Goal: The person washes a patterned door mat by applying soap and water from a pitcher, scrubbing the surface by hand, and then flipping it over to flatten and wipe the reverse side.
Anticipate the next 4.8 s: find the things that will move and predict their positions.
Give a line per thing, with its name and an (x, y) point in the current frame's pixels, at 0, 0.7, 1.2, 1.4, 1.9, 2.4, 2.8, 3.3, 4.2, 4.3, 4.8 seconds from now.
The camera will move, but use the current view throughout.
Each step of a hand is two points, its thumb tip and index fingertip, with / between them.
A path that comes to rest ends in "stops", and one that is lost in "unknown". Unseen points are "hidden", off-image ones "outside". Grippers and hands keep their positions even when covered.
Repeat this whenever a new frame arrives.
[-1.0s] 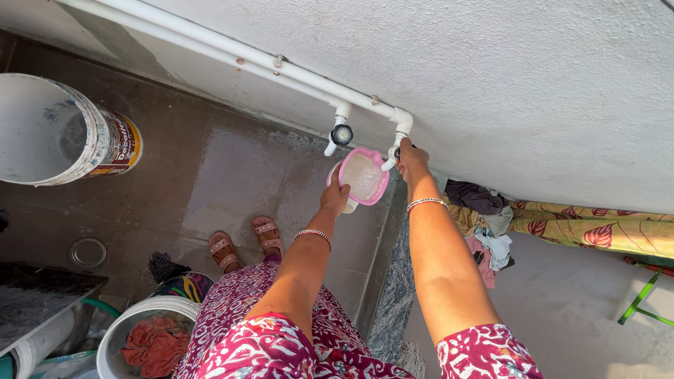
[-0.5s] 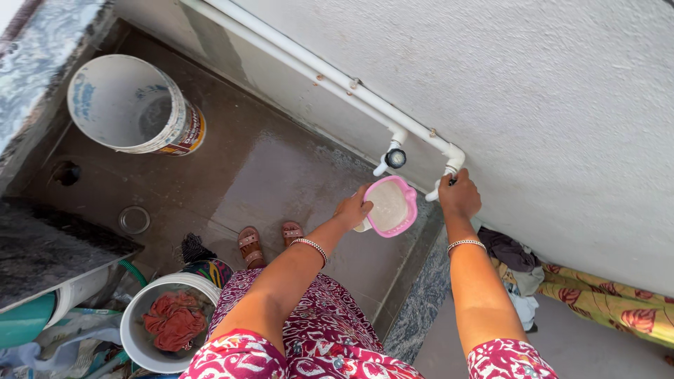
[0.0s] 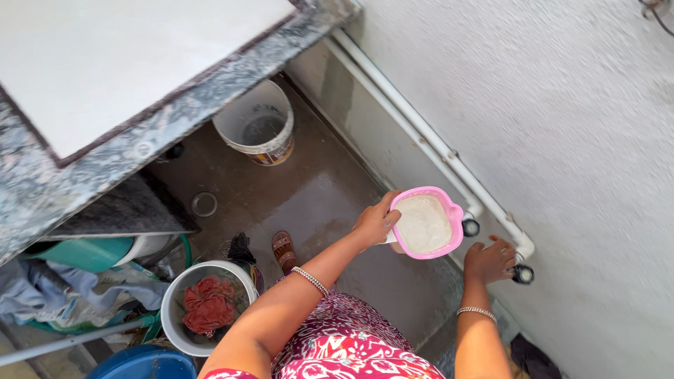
pink-rimmed plastic pitcher: (423, 224) (106, 98) outside outside outside stops
left hand: (394, 215)/(399, 193) (61, 61)/(66, 55) outside outside outside (42, 54)/(12, 30) (26, 41)/outside (32, 42)/outside (30, 40)/outside (26, 40)/outside (24, 42)/outside
right hand: (482, 246)/(492, 240) (215, 65)/(211, 56) (72, 29)/(66, 38) (35, 61)/(46, 47) outside (14, 70)/outside outside outside outside (66, 1)/outside outside

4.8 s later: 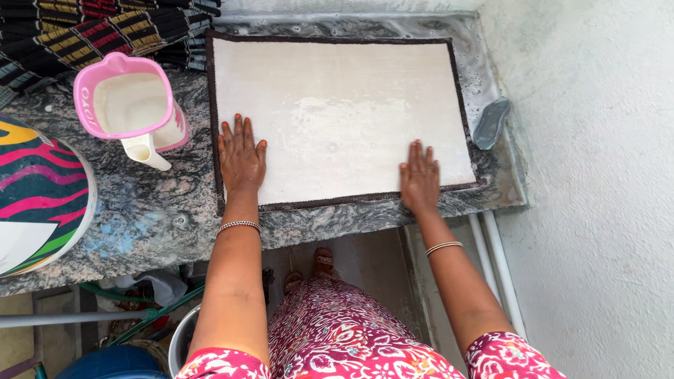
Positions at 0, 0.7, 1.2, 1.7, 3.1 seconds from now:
white-backed door mat with dark border: (341, 118) (341, 118) (341, 118) (341, 118) (378, 64)
left hand: (262, 141)/(246, 119) (331, 176)/(326, 153) (258, 170)/(244, 147) (258, 172)/(242, 148) (216, 63)/(223, 59)
right hand: (401, 161)/(413, 141) (359, 159)/(377, 136) (301, 166)/(318, 139) (383, 127)/(390, 106) (569, 25)/(556, 23)

